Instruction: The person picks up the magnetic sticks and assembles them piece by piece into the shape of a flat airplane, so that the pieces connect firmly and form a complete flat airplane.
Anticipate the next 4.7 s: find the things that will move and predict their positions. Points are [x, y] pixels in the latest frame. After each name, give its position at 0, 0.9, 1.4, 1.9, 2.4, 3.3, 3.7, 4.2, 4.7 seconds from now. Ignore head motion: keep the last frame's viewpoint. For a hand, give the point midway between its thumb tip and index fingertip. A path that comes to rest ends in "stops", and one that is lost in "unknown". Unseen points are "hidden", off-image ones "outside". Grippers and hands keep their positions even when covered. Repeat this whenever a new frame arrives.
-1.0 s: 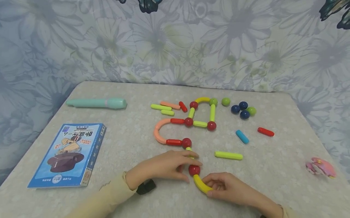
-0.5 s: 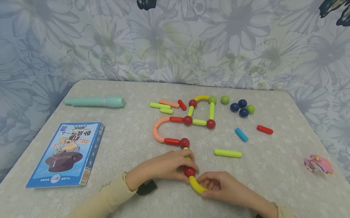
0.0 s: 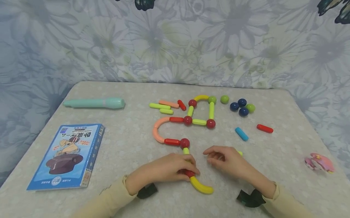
dark blue magnetic ball: [243, 112] [243, 112] [243, 111] [240, 130] [220, 187] [214, 188] [214, 184] stops
long lime magnetic stick: [229, 153] [229, 153] [229, 153] [229, 153] [229, 153] [229, 153] [229, 153] [226, 150] [218, 163]
left hand: [190, 178] [190, 185] [189, 184] [189, 183] [190, 182] [197, 193] [199, 190] stops
right hand: [202, 158] [223, 142] [239, 109] [234, 129] [216, 185] [212, 185] [217, 166] [221, 154] [212, 163]

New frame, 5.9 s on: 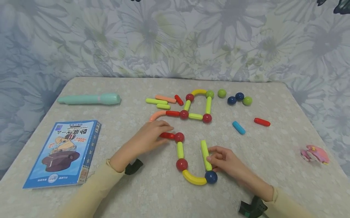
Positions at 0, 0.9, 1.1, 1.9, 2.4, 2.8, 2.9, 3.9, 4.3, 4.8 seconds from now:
green magnetic ball: [222, 93] [222, 93] [222, 93] [222, 93] [222, 93] [222, 93] [222, 93] [222, 95] [229, 92] [203, 133]
left hand: [167, 136] [172, 138] [172, 139] [173, 139] [173, 140] [173, 140] [173, 141] [219, 94] [224, 95] [200, 132]

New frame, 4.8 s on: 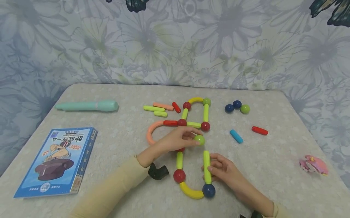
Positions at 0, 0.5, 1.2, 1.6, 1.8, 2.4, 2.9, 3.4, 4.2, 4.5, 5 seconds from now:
green magnetic ball: [200, 140] [203, 146] [203, 149] stops
short lime magnetic stick: [161, 114] [161, 114] [161, 114] [161, 114] [162, 115] [190, 135] [193, 144] [192, 145] [189, 148] [189, 149] [187, 147]
left hand: [197, 139] [200, 144] [173, 121] [155, 113] [158, 117] [183, 137] [187, 145] [186, 146] [185, 149] [180, 143] [145, 127]

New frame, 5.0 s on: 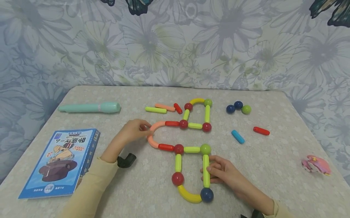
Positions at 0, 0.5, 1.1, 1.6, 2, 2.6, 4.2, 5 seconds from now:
magnetic stick and ball assembly: [179, 149] [179, 147] [176, 142] [174, 141] [174, 145] stops
long lime magnetic stick: [206, 171] [204, 170] [196, 168] [192, 169] [190, 174] stops
long lime magnetic stick: [156, 110] [156, 110] [156, 110] [156, 110] [155, 112] hidden [219, 149] [219, 151]
left hand: [147, 128] [149, 126] [154, 118] [155, 116] [149, 108] unknown
right hand: [201, 162] [201, 164] [195, 163] [192, 164] [192, 164] [188, 166] [187, 168] [193, 174]

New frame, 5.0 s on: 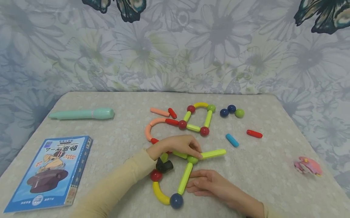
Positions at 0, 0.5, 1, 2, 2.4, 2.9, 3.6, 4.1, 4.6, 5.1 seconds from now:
dark blue magnetic ball: [224, 113] [224, 113] [224, 115] [231, 150] [229, 156] stops
long peach magnetic stick: [160, 112] [160, 112] [160, 112] [160, 112] [160, 112] [161, 113] [162, 114] [179, 110] [217, 128] [220, 137]
right hand: [189, 178] [228, 113] [219, 113] [227, 147] [212, 155] [203, 158] stops

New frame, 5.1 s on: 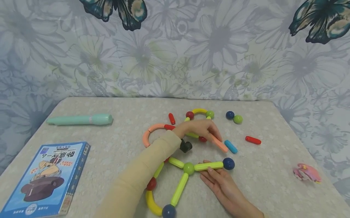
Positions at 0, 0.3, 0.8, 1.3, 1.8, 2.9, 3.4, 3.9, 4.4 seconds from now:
long peach magnetic stick: [219, 143] [220, 142] [220, 145] [216, 148] [214, 149] stops
left hand: [214, 142] [216, 141] [215, 145] [210, 147] [209, 148] [208, 148] [208, 146] [167, 115] [169, 118]
right hand: [202, 164] [202, 164] [202, 164] [202, 164] [202, 162] [211, 166] [225, 160] stops

